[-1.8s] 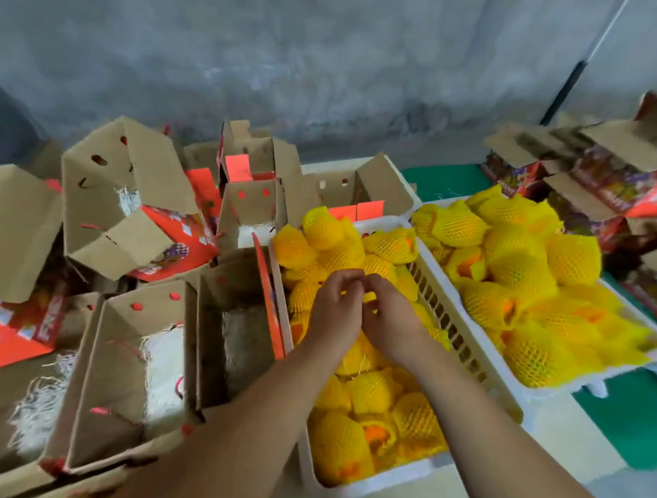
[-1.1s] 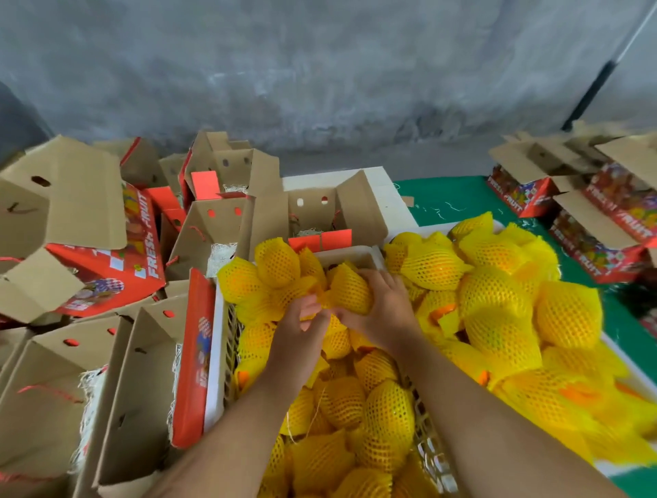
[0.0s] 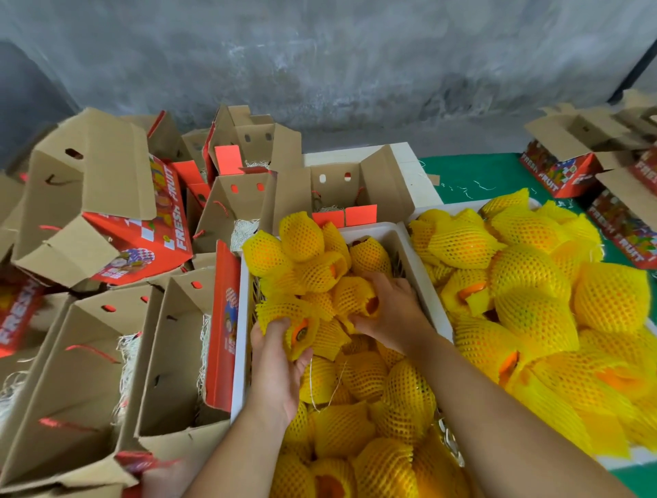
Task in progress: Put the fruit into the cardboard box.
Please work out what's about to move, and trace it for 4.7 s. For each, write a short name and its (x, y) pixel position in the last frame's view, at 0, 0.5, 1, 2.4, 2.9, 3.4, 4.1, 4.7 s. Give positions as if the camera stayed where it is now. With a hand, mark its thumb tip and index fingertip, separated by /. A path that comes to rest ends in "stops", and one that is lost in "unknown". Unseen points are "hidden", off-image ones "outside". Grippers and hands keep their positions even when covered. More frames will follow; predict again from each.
fruit in yellow foam net: (287, 321) (204, 385) outside outside outside outside outside outside
fruit in yellow foam net: (354, 298) (270, 385) outside hidden outside stops
left hand: (285, 320)/(278, 312) (186, 353)/(223, 332) outside outside outside outside outside outside
right hand: (349, 320)/(363, 277) (296, 366)/(287, 337) outside outside outside outside outside outside

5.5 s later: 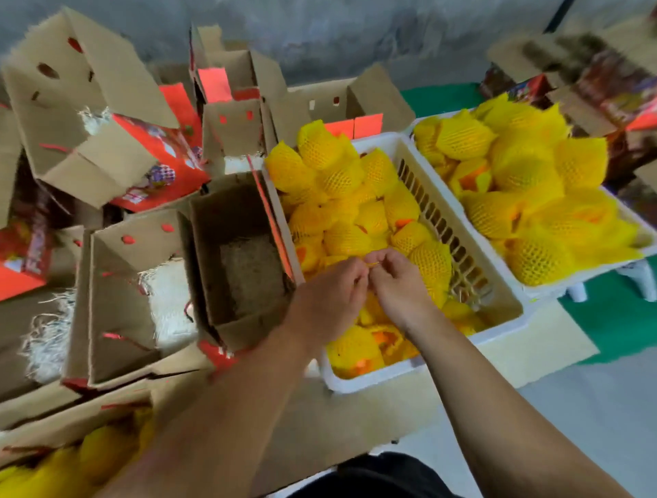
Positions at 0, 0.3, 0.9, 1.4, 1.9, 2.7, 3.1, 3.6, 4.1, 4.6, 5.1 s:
fruit in yellow foam net: hidden hidden (357, 272) (358, 276) (358, 275) (263, 343) outside outside outside (63, 448) (91, 433)
fruit in yellow foam net: (319, 146) (319, 146) (319, 146) (319, 146) (319, 147) (324, 293) (68, 433) (123, 433) (86, 463) outside outside
left hand: (366, 279)/(364, 282) (347, 286)/(345, 286) (374, 282)/(336, 239) (371, 292)/(344, 259) (376, 289)/(345, 260) (285, 357)/(276, 302) outside/(0, 441) outside outside/(31, 445) outside/(82, 461) outside/(59, 440)
right hand: (376, 270)/(365, 265) (337, 298)/(328, 257) (342, 234)/(335, 260) (343, 227)/(334, 246) (319, 196)/(344, 168) (324, 324)/(317, 273) (52, 442)/(62, 415) (83, 457)/(159, 399) outside (35, 478)/(83, 424) (54, 450)/(123, 407)

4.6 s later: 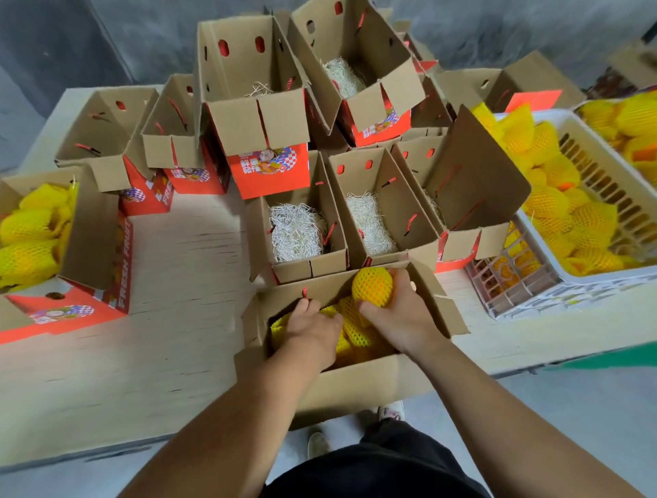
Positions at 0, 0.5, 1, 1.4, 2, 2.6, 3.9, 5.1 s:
fruit in yellow foam net: (372, 289) (375, 287) (365, 293) (364, 295) (346, 306) (310, 353) (297, 348) hidden
fruit in yellow foam net: (355, 320) (347, 311) (329, 299) (315, 311) (315, 311) (315, 311) (315, 311) hidden
left hand: (322, 341)/(330, 321) (343, 333)/(341, 293) (348, 318)/(342, 304) (312, 331)/(302, 349) (278, 334)/(304, 320) (287, 316)/(287, 309) (282, 315)/(290, 305) (579, 203)/(576, 205)
right hand: (358, 303)/(379, 277) (364, 289)/(383, 279) (351, 314)/(376, 287) (353, 315)/(373, 283) (346, 335)/(344, 282) (310, 360)/(295, 343) (310, 359)/(316, 348) (577, 204)/(575, 196)

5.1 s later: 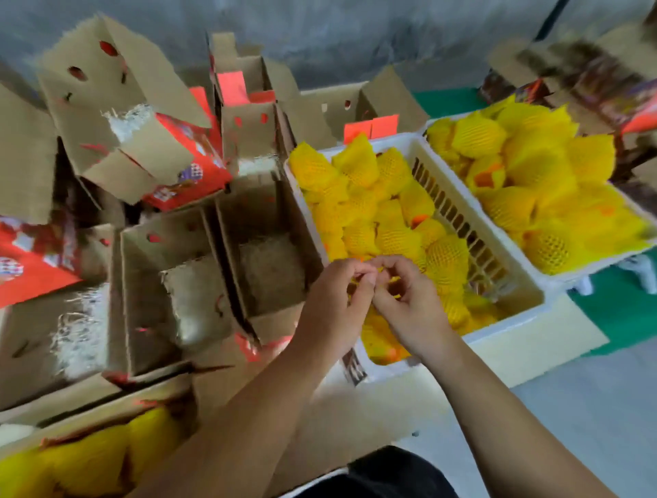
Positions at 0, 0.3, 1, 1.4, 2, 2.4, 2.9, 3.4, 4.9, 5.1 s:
fruit in yellow foam net: (396, 242) (396, 242) (380, 247) (377, 242) (382, 242) (381, 239) (342, 243) outside (101, 462) (106, 459)
fruit in yellow foam net: (416, 203) (416, 203) (416, 203) (416, 203) (412, 198) (406, 206) (389, 237) (105, 419) (144, 446) (147, 441)
left hand: (370, 276)/(374, 275) (382, 249)/(381, 249) (399, 241)/(388, 232) (414, 250)/(366, 206) (411, 253)/(369, 222) (408, 250)/(368, 221) (360, 255)/(342, 229) outside outside/(98, 494) (75, 473)/(89, 439)
right hand: (369, 277)/(368, 267) (399, 253)/(398, 223) (373, 261)/(376, 230) (380, 226)/(386, 228) (402, 218)/(408, 199) (414, 223)/(410, 197) (371, 266)/(388, 212) (62, 483)/(94, 380) (144, 486)/(147, 466) (114, 474)/(164, 410)

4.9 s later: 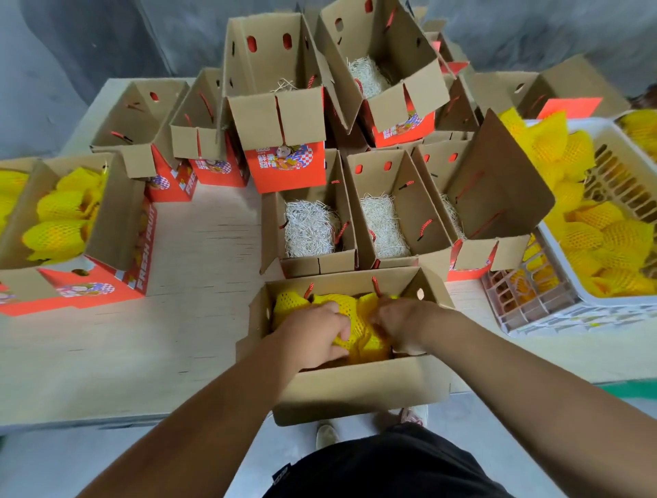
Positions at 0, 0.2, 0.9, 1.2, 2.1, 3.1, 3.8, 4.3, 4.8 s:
fruit in yellow foam net: hidden hidden hidden hidden hidden (574, 236) (556, 241) (559, 236) (561, 237)
fruit in yellow foam net: hidden hidden hidden hidden hidden (650, 206) (650, 206) (610, 210) (655, 220)
left hand: (347, 346)/(345, 334) (333, 314)/(339, 296) (340, 327)/(335, 299) (338, 329)/(334, 299) (389, 296)/(396, 292) (586, 250)/(577, 253) (644, 244)/(598, 201) (651, 231)/(592, 185) outside/(617, 208)
right hand: (386, 335)/(377, 327) (363, 322)/(382, 294) (359, 325)/(378, 298) (367, 321)/(379, 284) (400, 303)/(386, 286) (621, 253)/(599, 225) (628, 197)/(594, 224) (609, 226)/(596, 206) (637, 233)/(625, 212)

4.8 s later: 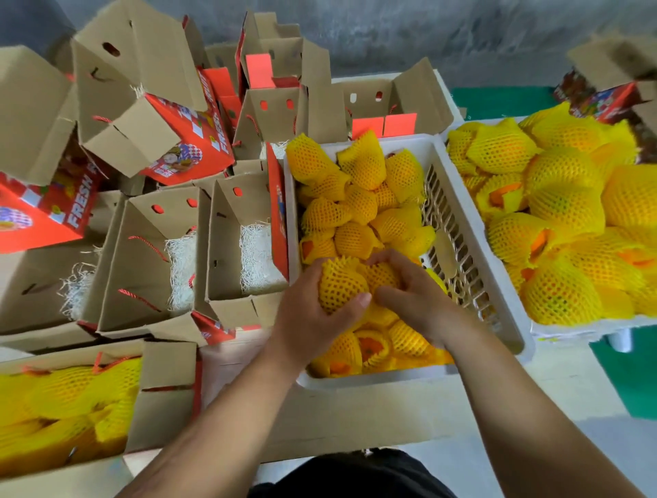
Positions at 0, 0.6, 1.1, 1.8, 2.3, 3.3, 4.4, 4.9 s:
fruit in yellow foam net: (342, 285) (130, 335) (44, 375) (96, 386) (97, 383) (87, 390) hidden hidden
fruit in yellow foam net: (382, 279) (97, 355) (10, 405) (78, 416) (78, 416) (56, 427) hidden hidden
left hand: (362, 290)/(347, 264) (26, 340)/(83, 323) outside (20, 442)/(31, 383) (31, 424)/(20, 375) (6, 427)/(19, 388) (345, 307)/(345, 306) (347, 301)/(345, 298)
right hand: (374, 293)/(364, 267) (67, 359)/(120, 321) outside/(27, 375) (86, 445)/(111, 389) (89, 445)/(112, 386) (40, 413)/(64, 382) (347, 261)/(369, 240) (345, 261)/(354, 226)

